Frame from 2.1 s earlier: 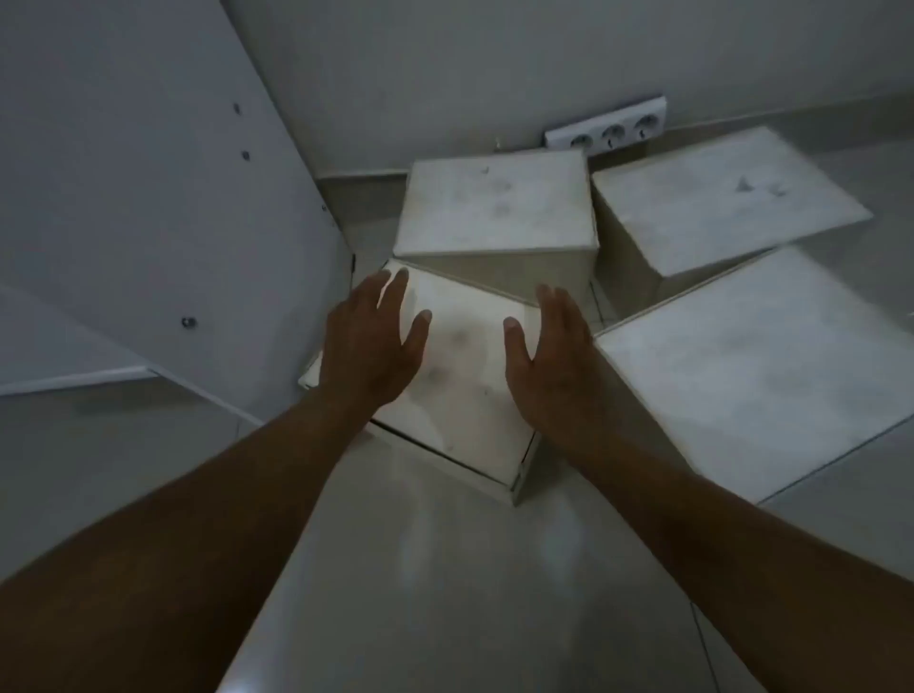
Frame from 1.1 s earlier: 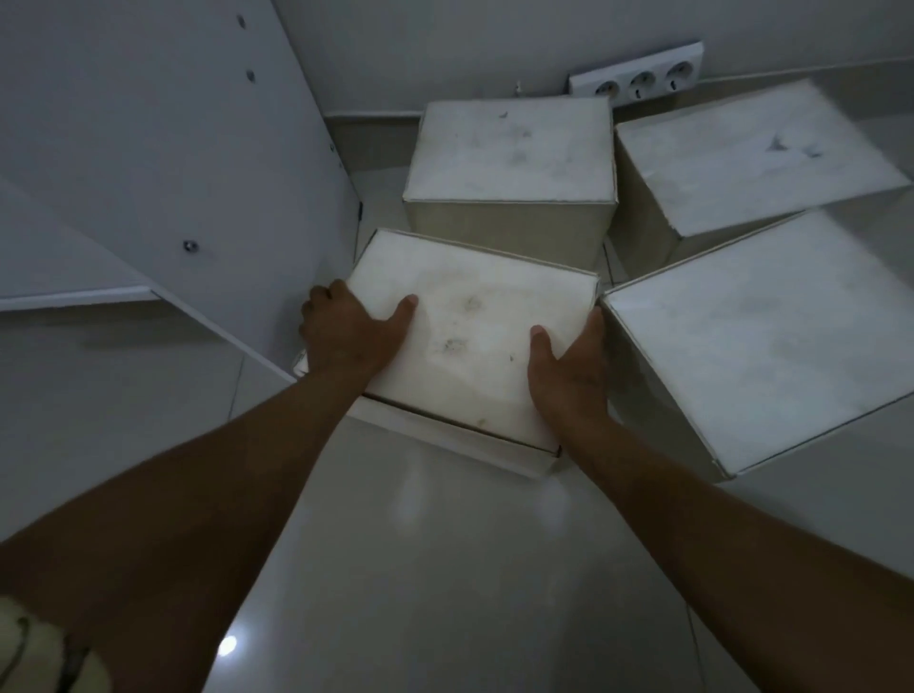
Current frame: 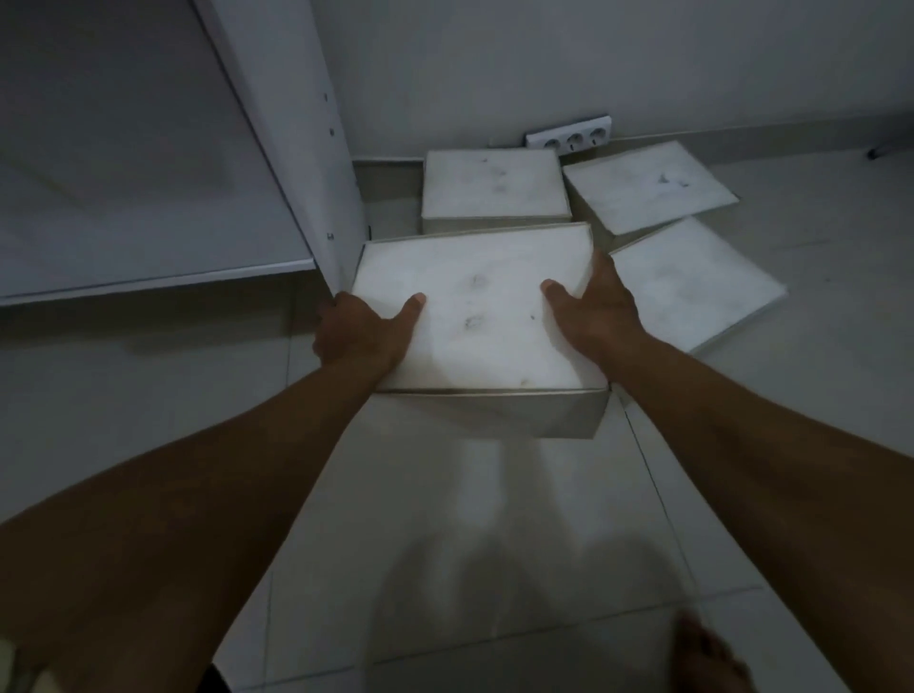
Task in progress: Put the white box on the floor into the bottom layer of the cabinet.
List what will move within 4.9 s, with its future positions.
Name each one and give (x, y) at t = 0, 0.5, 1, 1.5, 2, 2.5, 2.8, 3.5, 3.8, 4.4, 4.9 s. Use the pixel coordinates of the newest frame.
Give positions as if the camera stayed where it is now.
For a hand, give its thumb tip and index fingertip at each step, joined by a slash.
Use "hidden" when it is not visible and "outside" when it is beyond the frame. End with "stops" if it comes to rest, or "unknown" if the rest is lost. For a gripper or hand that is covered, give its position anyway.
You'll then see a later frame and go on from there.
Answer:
white box with two smudges: (478, 323) (343, 435) (218, 470) (227, 479) (224, 479) (223, 450) (225, 451) (245, 441) (253, 419) (269, 351) (277, 321)
left hand: (420, 292)/(347, 306) (290, 384)/(220, 383) (173, 443)/(104, 459) (193, 458)/(111, 454) (224, 556)/(217, 466) (180, 492)/(144, 444) (212, 462)/(148, 446) (246, 544)/(238, 441) (255, 493)/(247, 416) (259, 406)/(255, 350) (266, 375)/(259, 323)
right hand: (549, 277)/(592, 251) (422, 379)/(479, 346) (292, 423)/(337, 386) (302, 440)/(351, 404) (253, 419)/(292, 366) (275, 418)/(335, 382) (271, 428)/(328, 385) (288, 510)/(300, 447) (298, 475)/(308, 424) (302, 397)/(307, 359) (301, 365)/(306, 328)

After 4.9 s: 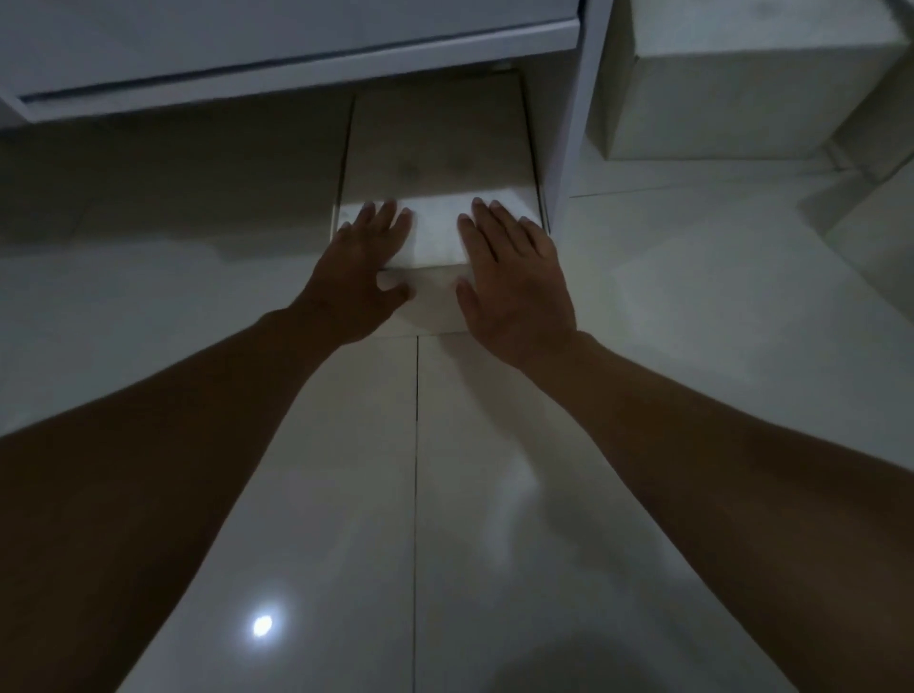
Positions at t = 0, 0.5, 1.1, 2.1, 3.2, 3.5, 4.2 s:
plain white box: (878, 240) (878, 240) (878, 240) (878, 240) (878, 240) outside outside
left hand: (410, 286)/(403, 204) (410, 275)/(404, 190) (497, 198)/(481, 167) outside outside outside outside
right hand: (464, 273)/(475, 214) (468, 263)/(470, 206) (587, 213)/(576, 170) outside outside outside outside

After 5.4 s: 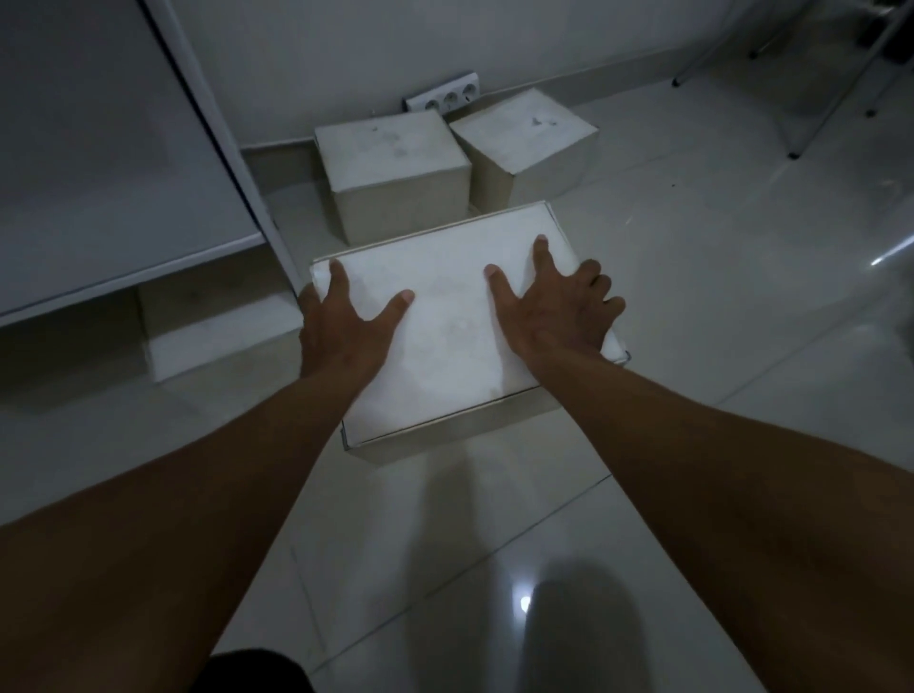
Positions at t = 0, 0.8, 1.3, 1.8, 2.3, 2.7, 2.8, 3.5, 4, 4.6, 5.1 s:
plain white box: (457, 329) (199, 472) (54, 546) (49, 557) (55, 565) (52, 573) (44, 571) outside outside (11, 511) (43, 429)
left hand: (406, 286)/(330, 256) (45, 493)/outside outside outside outside outside outside outside outside (2, 627)/outside (64, 501)/(15, 430)
right hand: (495, 264)/(546, 237) (185, 429)/(253, 372) (12, 521)/(100, 456) (11, 534)/(85, 471) (9, 561)/(71, 499) (3, 692)/(10, 610) (3, 682)/(14, 600) outside outside/(16, 558) (62, 598)/(129, 481) (106, 484)/(143, 384)

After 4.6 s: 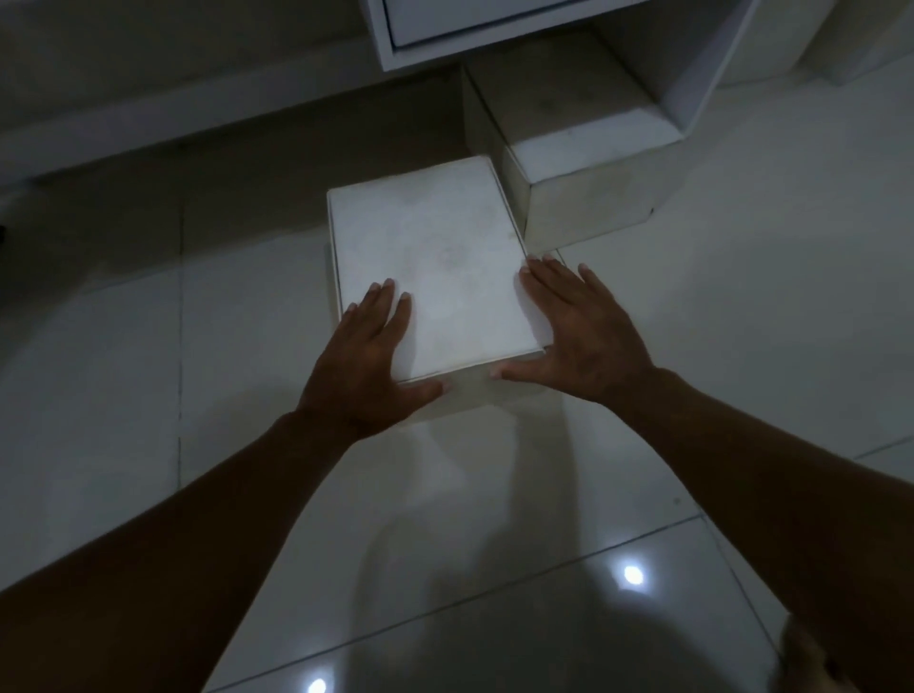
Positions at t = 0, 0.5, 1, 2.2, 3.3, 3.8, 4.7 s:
plain white box: (436, 279) (449, 207) (441, 168) (443, 147) hidden hidden hidden
left hand: (446, 384)/(403, 295) (457, 290)/(414, 211) (447, 244)/(408, 171) (488, 216)/(466, 161) unknown
right hand: (494, 370)/(531, 273) (499, 277)/(537, 177) (489, 233)/(532, 146) (539, 202)/(548, 166) unknown

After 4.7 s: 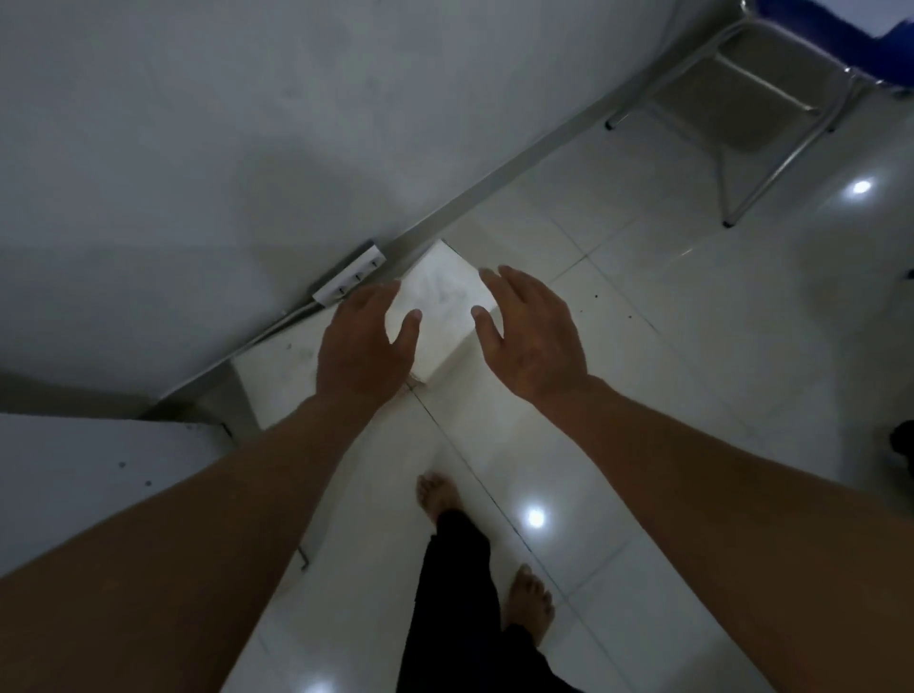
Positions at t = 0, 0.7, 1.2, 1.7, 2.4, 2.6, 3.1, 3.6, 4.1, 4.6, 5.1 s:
white box with torn top: (436, 307) (436, 307) (426, 327) (432, 332) (426, 275) (418, 254) (359, 210) (35, 299) outside hidden hidden
left hand: (415, 315)/(396, 289) (408, 267)/(393, 268) (400, 321)/(369, 336) (409, 315)/(365, 338) (390, 251)/(337, 260) (371, 220)/(310, 226) (219, 137)/(72, 139) unknown
right hand: (479, 310)/(490, 276) (466, 269)/(490, 258) (442, 271)/(461, 249) (436, 278)/(460, 252) (447, 218)/(493, 189) (445, 189)/(504, 163) (403, 82)/(525, 32) unknown

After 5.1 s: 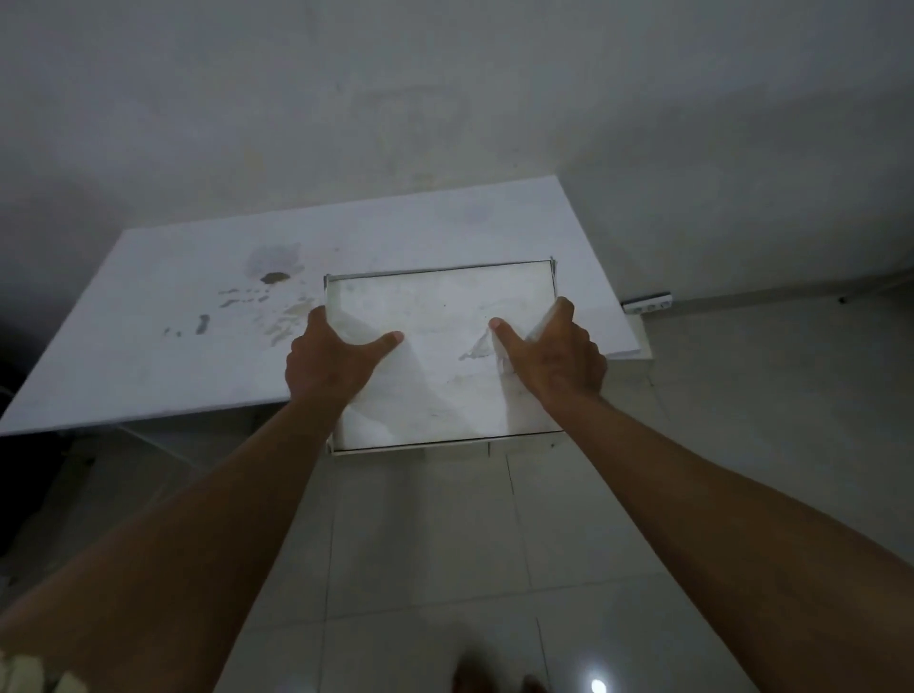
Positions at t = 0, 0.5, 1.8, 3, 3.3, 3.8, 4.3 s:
white box with torn top: (443, 357) (339, 473) (363, 523) (375, 519) (379, 512) (376, 505) (377, 502)
left hand: (400, 328)/(333, 313) (295, 449)/(242, 441) (343, 512)/(313, 501) (363, 559)/(364, 520) (358, 540)/(364, 505) (359, 534)/(330, 514) (367, 508)/(340, 497)
right hand: (498, 320)/(554, 315) (387, 432)/(447, 417) (385, 503)/(417, 494) (383, 494)/(399, 470) (394, 495)/(416, 473) (401, 495)/(424, 477) (399, 501)/(424, 490)

